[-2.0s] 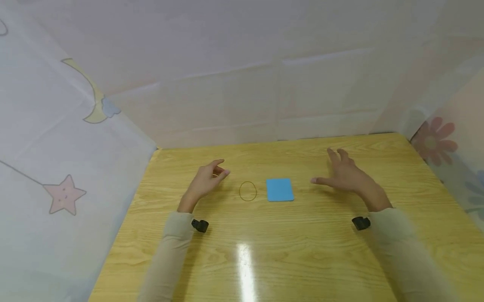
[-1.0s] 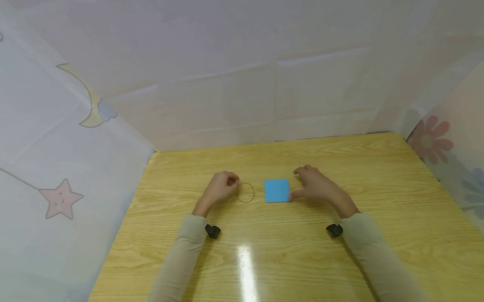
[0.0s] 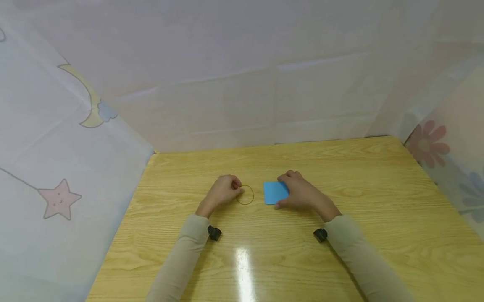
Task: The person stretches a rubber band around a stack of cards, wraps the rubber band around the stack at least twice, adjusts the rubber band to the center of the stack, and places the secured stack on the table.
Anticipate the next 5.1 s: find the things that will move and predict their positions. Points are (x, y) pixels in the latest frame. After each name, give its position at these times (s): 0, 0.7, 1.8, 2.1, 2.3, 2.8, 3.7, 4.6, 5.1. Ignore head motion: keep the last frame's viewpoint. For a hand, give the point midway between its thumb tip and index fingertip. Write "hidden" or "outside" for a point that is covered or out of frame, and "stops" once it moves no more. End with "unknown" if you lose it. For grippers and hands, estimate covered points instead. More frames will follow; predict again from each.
thin yellow-brown rubber band: (245, 195) (245, 195) (245, 195) (244, 195) (244, 195) (244, 195) (245, 196) (249, 189) (251, 184)
left hand: (248, 190) (246, 190) (246, 192) (246, 191) (246, 191) (246, 191) (247, 192) (252, 180) (254, 175)
right hand: (282, 193) (280, 192) (285, 194) (283, 192) (284, 192) (288, 189) (293, 186) stops

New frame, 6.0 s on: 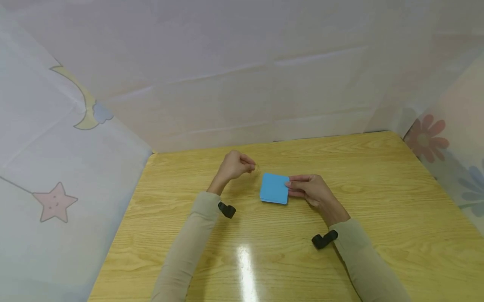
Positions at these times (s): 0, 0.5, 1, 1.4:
stack of blue cards: (275, 189) (272, 188) (271, 182) (275, 179)
thin yellow-brown rubber band: (256, 175) (263, 172) (264, 172) (267, 173)
left hand: (260, 166) (265, 168) (267, 178) (268, 182)

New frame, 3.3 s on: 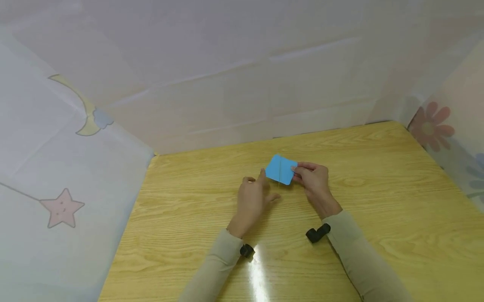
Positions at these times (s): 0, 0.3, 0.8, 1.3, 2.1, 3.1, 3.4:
thin yellow-brown rubber band: (280, 171) (282, 169) (286, 170) (283, 172) (287, 167) (290, 164) (288, 167)
left hand: (277, 184) (279, 185) (283, 192) (279, 190) (285, 200) (285, 182) (278, 179)

